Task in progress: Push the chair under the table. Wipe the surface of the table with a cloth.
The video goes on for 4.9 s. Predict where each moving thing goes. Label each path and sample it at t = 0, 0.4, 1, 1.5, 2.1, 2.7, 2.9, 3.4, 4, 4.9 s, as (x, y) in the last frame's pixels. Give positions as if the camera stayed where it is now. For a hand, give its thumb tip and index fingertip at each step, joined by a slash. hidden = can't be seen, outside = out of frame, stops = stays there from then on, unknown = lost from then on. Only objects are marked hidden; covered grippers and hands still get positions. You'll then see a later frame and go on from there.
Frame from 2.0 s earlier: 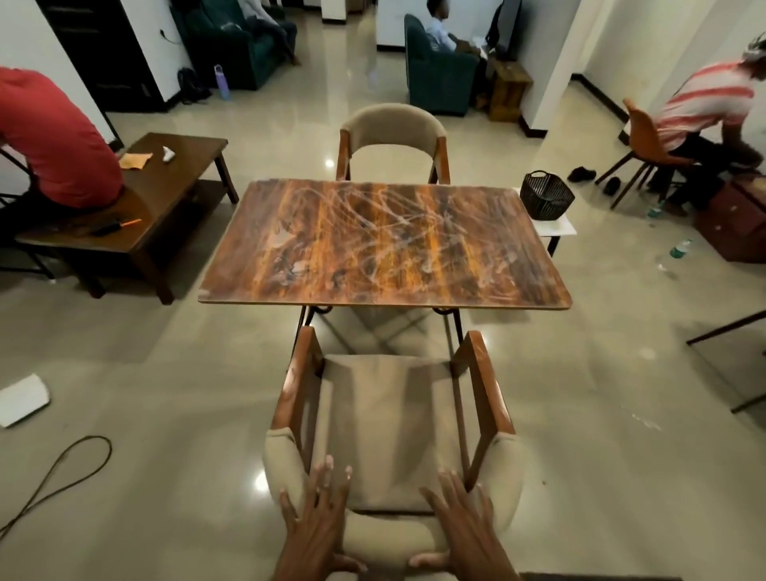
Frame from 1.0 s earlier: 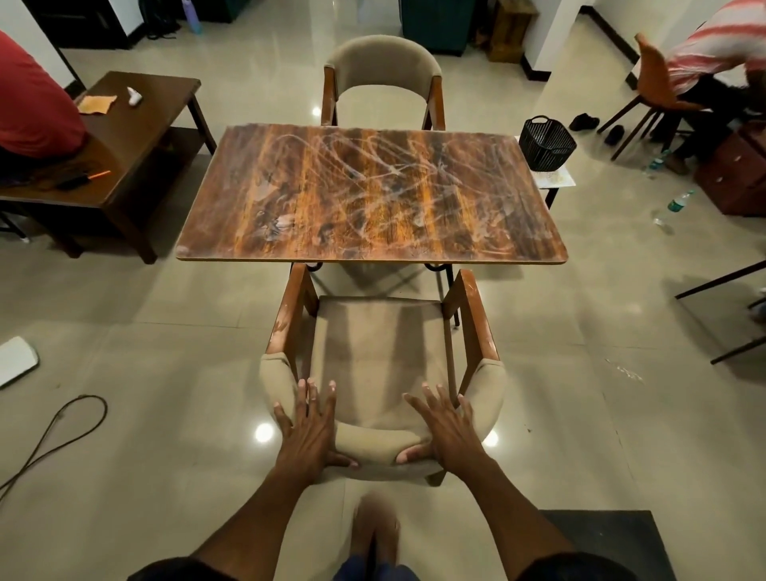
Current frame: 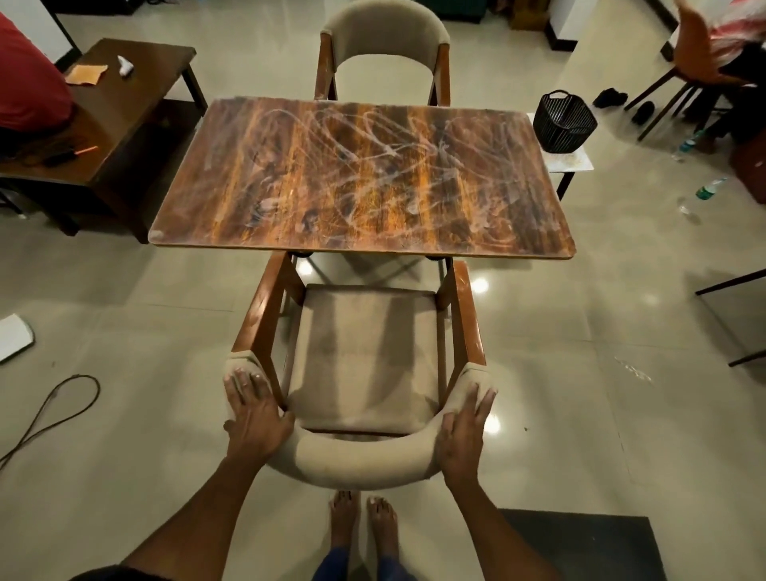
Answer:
wooden armchair with beige upholstery: (365, 370) (363, 364) (330, 300) (330, 300) (330, 300) (330, 300) (330, 300) (330, 300) (330, 300) hidden
left hand: (294, 409)/(255, 373) (294, 406)/(260, 371) (349, 277)/(326, 228) (472, 273)/(462, 220) (609, 294)/(603, 240) (674, 256)/(663, 208) (703, 229)/(688, 183) (711, 189)/(698, 145) (713, 155)/(698, 117) (676, 91)/(654, 67)
right hand: (448, 405)/(476, 380) (451, 393)/(471, 372) (492, 280)/(515, 259) (618, 292)/(648, 267) (745, 309)/(763, 290) (762, 269)/outside outside outside outside (719, 92)/(725, 78)

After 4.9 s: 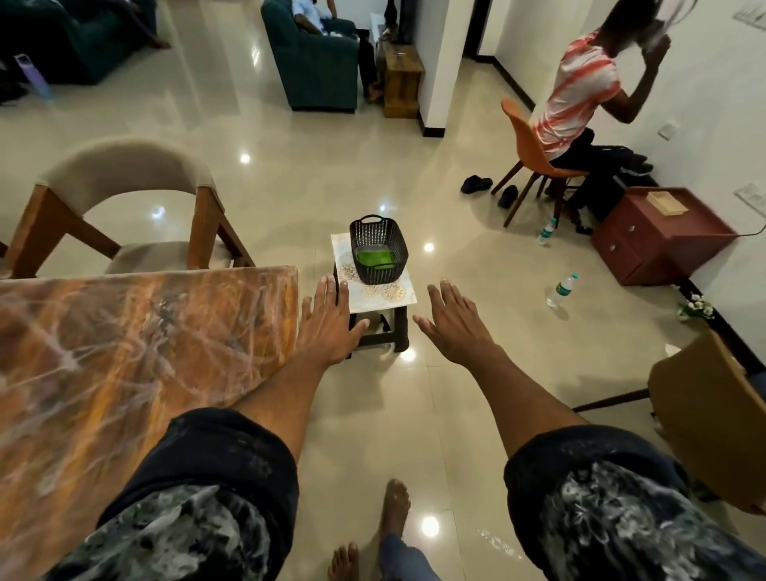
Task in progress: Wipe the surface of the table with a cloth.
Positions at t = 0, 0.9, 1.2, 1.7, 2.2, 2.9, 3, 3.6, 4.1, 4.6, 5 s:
green cloth: (375, 258) (375, 258) (375, 258) (375, 258) (375, 258) (379, 265) (379, 265) (375, 181) (335, 137) (283, 201) (207, 354)
left hand: (365, 316)/(339, 279) (370, 246)/(347, 223) (371, 220)/(350, 198) (379, 201)/(359, 184) (381, 218)/(366, 203) (364, 260)/(365, 247) (364, 259)/(365, 250) (361, 177)/(359, 176) (305, 127)/(303, 135) (257, 212)/(241, 207) (189, 385)/(158, 374)
right hand: (419, 314)/(434, 286) (408, 239)/(417, 221) (405, 210)/(414, 196) (405, 195)/(412, 185) (394, 216)/(397, 207) (391, 257)/(384, 245) (391, 257)/(385, 250) (382, 173)/(387, 176) (342, 125)/(336, 117) (298, 179)/(272, 176) (217, 327)/(179, 325)

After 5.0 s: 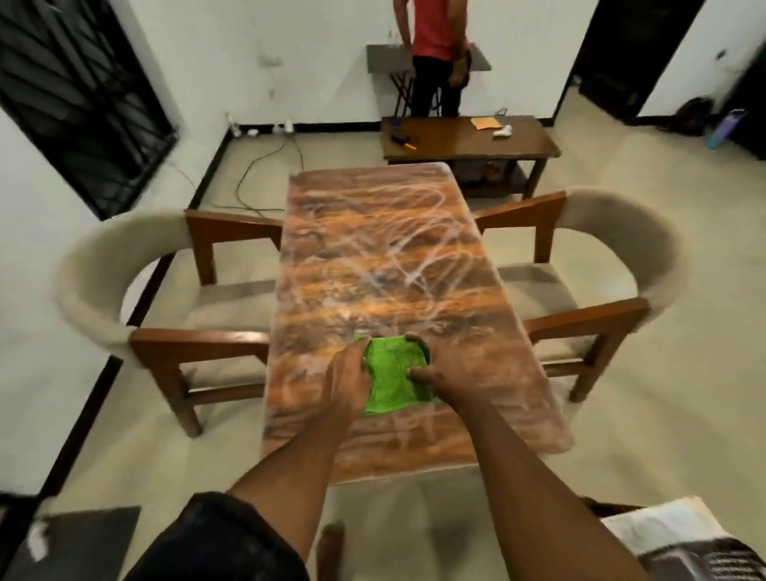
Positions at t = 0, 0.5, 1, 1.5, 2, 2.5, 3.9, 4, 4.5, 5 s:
green cloth: (393, 374) (311, 416) (309, 422) (287, 394) (333, 374) (342, 427) (376, 389) (363, 425) (398, 384) (417, 433)
left hand: (358, 368)/(369, 341) (285, 413)/(286, 384) (270, 416)/(266, 394) (252, 399)/(241, 382) (292, 384)/(285, 363) (299, 378)/(294, 356) (324, 390)/(319, 368) (318, 389)/(315, 369) (362, 383)/(350, 359) (371, 376)/(363, 354)
right hand: (403, 378)/(410, 342) (318, 421)/(324, 388) (283, 430)/(299, 399) (264, 408)/(273, 378) (311, 377)/(328, 354) (320, 434)/(335, 403) (357, 392)/(370, 367) (339, 429)/(356, 400) (380, 385)/(394, 360) (398, 428)/(409, 398)

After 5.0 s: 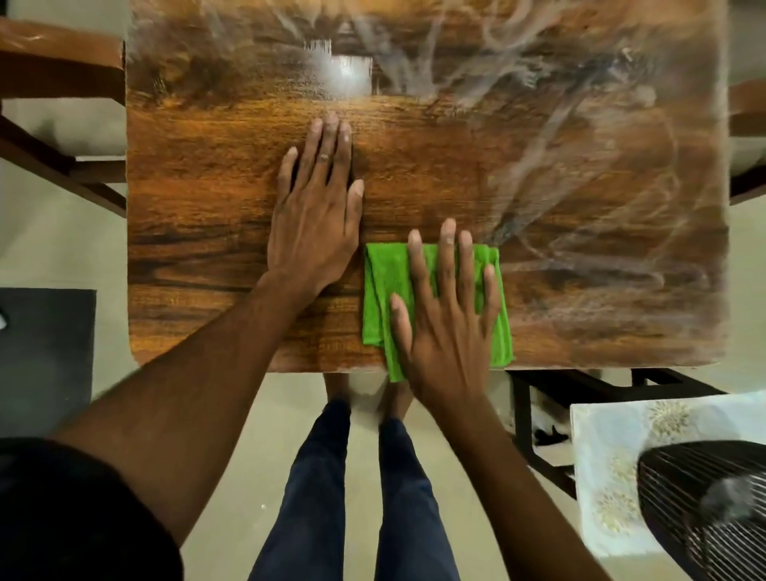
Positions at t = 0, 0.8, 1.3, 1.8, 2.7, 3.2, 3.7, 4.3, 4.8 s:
green cloth: (436, 305) (374, 311) (494, 251) (511, 325) (480, 315) (572, 161) (594, 300) (538, 284) (647, 316)
left hand: (354, 178)/(339, 121) (325, 162)/(310, 115) (413, 214)/(397, 159) (413, 216)/(405, 162) (411, 215)/(406, 162) (420, 217)/(406, 165) (422, 216)/(407, 165) (421, 216)/(410, 165) (461, 224)/(439, 161)
right hand: (400, 294)/(431, 238) (331, 305)/(363, 245) (459, 240)/(487, 181) (475, 319)/(502, 263) (442, 317)/(467, 259) (547, 153)/(573, 95) (563, 296)/(589, 238) (504, 281)/(532, 222) (634, 317)/(664, 263)

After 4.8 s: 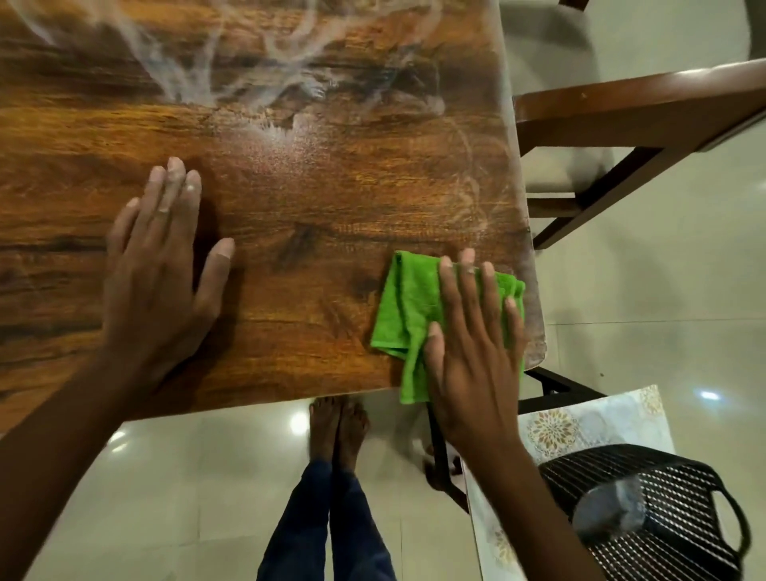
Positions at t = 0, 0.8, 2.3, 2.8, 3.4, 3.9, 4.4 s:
green cloth: (448, 323) (481, 297) outside (346, 300) (453, 221) (487, 290) (462, 116)
left hand: (223, 236)/(189, 168) (381, 228)/(363, 171) outside (3, 291)/outside (332, 249)/(311, 185) (332, 252)/(315, 190) (333, 252)/(318, 190)
right hand: (437, 325)/(455, 266) (462, 287)/(478, 229) outside (312, 302)/(319, 238) (433, 206)/(452, 151) (471, 280)/(488, 221) (443, 104)/(453, 52)

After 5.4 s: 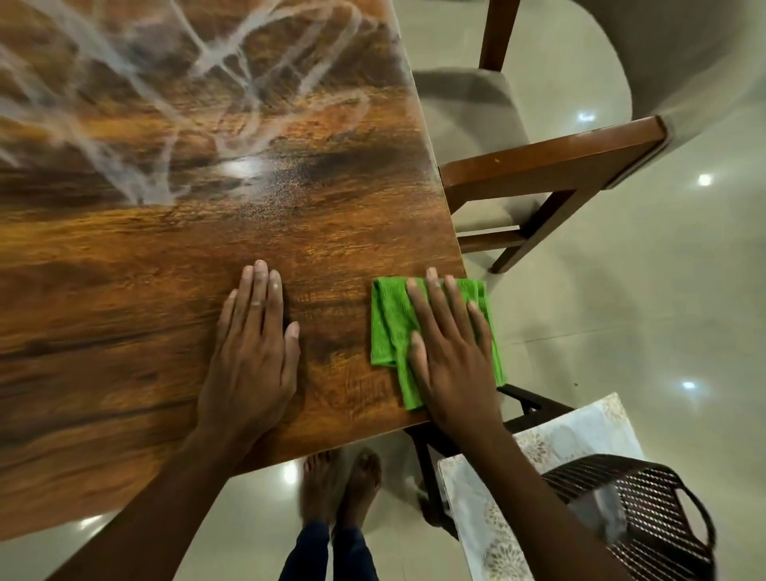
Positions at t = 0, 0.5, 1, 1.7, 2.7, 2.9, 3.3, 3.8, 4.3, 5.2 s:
green cloth: (436, 338) (445, 355) stops
left hand: (291, 326)/(271, 277) (329, 304)/(308, 266) outside outside outside outside outside outside outside outside
right hand: (417, 336)/(424, 284) (510, 332)/(508, 264) outside unknown

